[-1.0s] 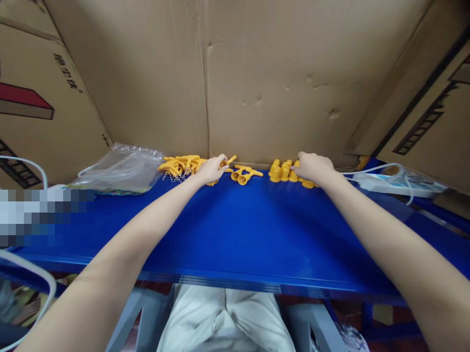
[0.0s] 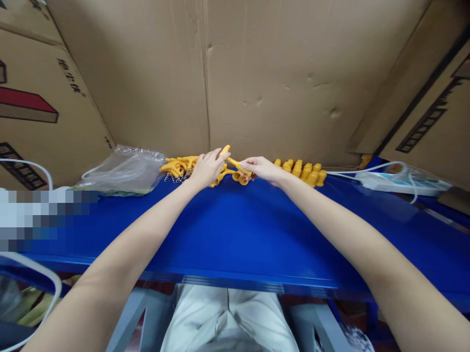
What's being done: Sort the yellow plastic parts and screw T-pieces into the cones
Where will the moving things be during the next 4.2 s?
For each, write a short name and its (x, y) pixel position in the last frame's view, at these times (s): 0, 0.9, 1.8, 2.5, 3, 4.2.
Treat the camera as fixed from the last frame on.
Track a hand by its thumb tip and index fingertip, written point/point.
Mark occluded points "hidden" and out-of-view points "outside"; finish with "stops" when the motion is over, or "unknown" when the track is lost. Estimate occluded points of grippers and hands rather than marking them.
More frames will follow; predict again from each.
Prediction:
yellow T-handle corkscrew: (225, 153) (200, 150) (193, 157) stops
yellow plastic cone: (243, 168) (269, 166) (274, 171) (276, 172) (276, 172) hidden
yellow T-handle corkscrew: (246, 169) (246, 169) (246, 169) (231, 171) (231, 171) (219, 173)
left hand: (223, 163)/(229, 154) (200, 161)/(206, 157) (197, 165)/(198, 160) (218, 176)/(221, 175) (221, 181)/(228, 173) (216, 178)/(217, 170)
right hand: (236, 164)/(239, 170) (265, 169)/(266, 164) (270, 174)/(272, 168) (237, 179)/(231, 175) (248, 173)/(243, 169) (234, 174)/(233, 172)

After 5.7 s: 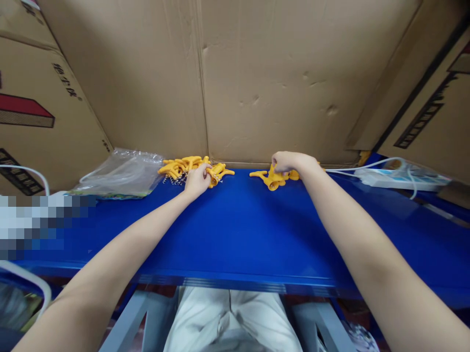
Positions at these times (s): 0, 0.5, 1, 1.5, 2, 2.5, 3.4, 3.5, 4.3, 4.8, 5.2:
yellow T-handle corkscrew: (206, 170) (190, 154) (185, 158) (187, 157) (187, 157) hidden hidden hidden hidden hidden hidden
yellow plastic cone: (273, 170) (283, 174) (283, 173) hidden hidden hidden hidden hidden hidden hidden hidden
yellow T-handle corkscrew: (257, 174) (257, 174) (257, 174) (257, 174) (253, 174) (234, 158) (228, 169) (225, 171) (207, 169) (187, 158) (190, 160)
yellow plastic cone: (272, 184) (272, 184) (272, 184) (272, 184) (266, 175) (251, 159) (240, 165) (239, 166) (241, 161) (293, 161) (322, 182)
left hand: (207, 175)/(212, 169) (205, 167)/(198, 152) (195, 170)/(192, 158) (202, 169)/(197, 157) (197, 167)/(196, 160) (220, 172)/(220, 154) (223, 175)/(221, 179) (222, 178)/(218, 184) (214, 168)/(206, 178) (187, 164)/(192, 163) (188, 170)/(194, 164)
right hand: (280, 174)/(275, 173) (282, 182)/(283, 182) (284, 181)/(285, 178) (257, 172)/(265, 173) (261, 179)/(259, 174) (249, 163)/(248, 157) (243, 162)/(237, 163) (241, 164)/(236, 166) (241, 163)/(236, 161) (286, 162)/(286, 159) (317, 183)/(319, 184)

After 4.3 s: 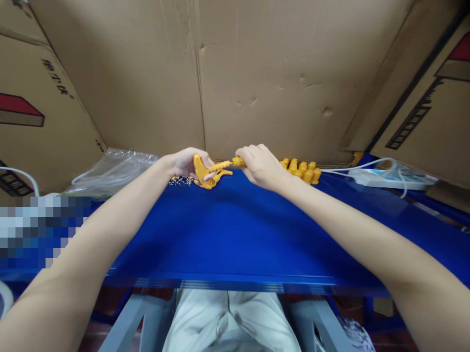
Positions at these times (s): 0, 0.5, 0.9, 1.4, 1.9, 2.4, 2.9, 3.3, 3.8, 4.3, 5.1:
yellow T-handle corkscrew: (206, 170) (184, 158) (187, 160) (191, 160) (190, 160) (190, 160) hidden hidden hidden hidden hidden
yellow plastic cone: (239, 161) (290, 162) (318, 182) (314, 182) stops
yellow T-handle corkscrew: (226, 173) (226, 173) (226, 173) (226, 173) (231, 172) (229, 173) (223, 150) (215, 146) (216, 164) (220, 168) (226, 163)
yellow plastic cone: (210, 182) (210, 182) (210, 182) (210, 182) (226, 184) (237, 175) (244, 157) (239, 155) (239, 161) (241, 166) (242, 159)
left hand: (212, 169)/(204, 179) (184, 165)/(189, 163) (185, 171)/(191, 164) (191, 164)/(193, 161) (225, 179)/(231, 179) (226, 184)/(233, 170) (221, 172)/(223, 157) (220, 162)/(219, 148) (220, 168)/(220, 162) (223, 172)/(223, 164) (226, 168)/(222, 171)
right hand: (239, 163)/(234, 162) (283, 163)/(283, 159) (313, 183)/(315, 184) (312, 182)/(312, 178) (248, 185)/(244, 176) (232, 179)/(235, 172) (247, 163)/(238, 151) (236, 159)/(232, 154) (239, 164)/(234, 159) (242, 166)/(237, 162) (242, 158)/(240, 158)

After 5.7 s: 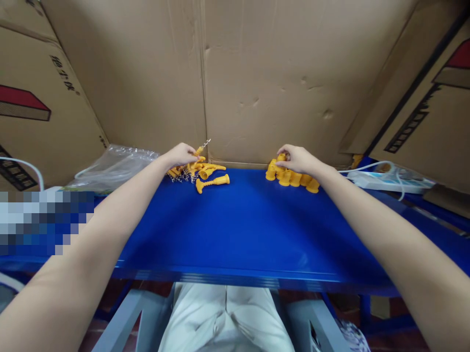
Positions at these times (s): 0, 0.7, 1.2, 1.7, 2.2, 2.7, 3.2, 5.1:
yellow T-handle corkscrew: (198, 152) (182, 157) (182, 157) (182, 157) (182, 157) (182, 157) (182, 157) hidden
yellow plastic cone: (282, 158) (294, 182) (296, 181) (298, 179) (298, 179) (298, 179) (298, 179) hidden
yellow T-handle corkscrew: (201, 185) (201, 185) (201, 185) (221, 171) (217, 162) (217, 165) (217, 168) (178, 153)
yellow plastic cone: (222, 180) (222, 180) (222, 180) (236, 170) (237, 163) (237, 164) (237, 164) hidden
left hand: (198, 160)/(198, 162) (185, 164)/(185, 158) (208, 176)/(206, 178) (222, 173)/(220, 175) (218, 164)/(220, 156) (217, 167)/(219, 159) (219, 171)/(219, 165) (189, 163)/(187, 157)
right hand: (277, 163)/(277, 156) (295, 185)/(293, 181) (263, 176)/(264, 171) (238, 175)/(237, 169) (238, 164)/(237, 159) stops

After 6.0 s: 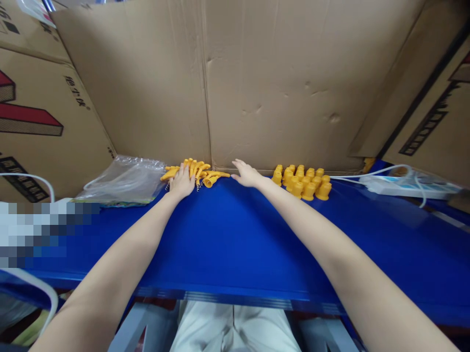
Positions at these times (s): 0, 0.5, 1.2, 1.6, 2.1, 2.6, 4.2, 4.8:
yellow T-handle corkscrew: (223, 175) (219, 174) (231, 177) (234, 170) (218, 168) (222, 177) (188, 164) hidden
yellow plastic cone: (209, 181) (210, 181) (243, 180) (252, 174) (240, 173) (241, 172) hidden hidden
left hand: (194, 173)/(188, 164) (200, 176)/(202, 167) (206, 184)/(210, 177) (213, 179)/(217, 166) (218, 175)/(221, 165) (223, 182)/(224, 179) (195, 173)/(194, 166) (196, 178)/(194, 163)
right hand: (233, 175)/(231, 163) (218, 186)/(212, 175) (238, 184)/(236, 178) (248, 176)/(245, 172) (235, 175)/(233, 169) (242, 169)/(236, 170) unknown

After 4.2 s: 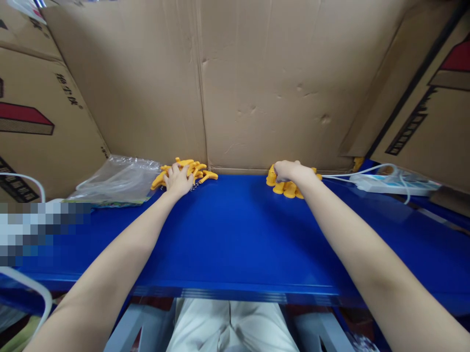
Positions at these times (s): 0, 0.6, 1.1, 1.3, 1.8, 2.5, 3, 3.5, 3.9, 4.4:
yellow plastic cone: hidden hidden (280, 186) (280, 186) (280, 186) (278, 186) (256, 189) (249, 185) stops
yellow T-handle corkscrew: (209, 176) (209, 176) (209, 176) (209, 176) (215, 179) (217, 163) (222, 168) (213, 184) (217, 188) (219, 187)
left hand: (191, 173)/(190, 166) (192, 178)/(190, 163) (192, 179)/(193, 165) (191, 176)/(192, 165) (212, 185)/(218, 179) (217, 167)/(216, 161) (224, 165)/(223, 161) (214, 181)/(217, 176) (222, 190)/(217, 187) (222, 189)/(219, 189)

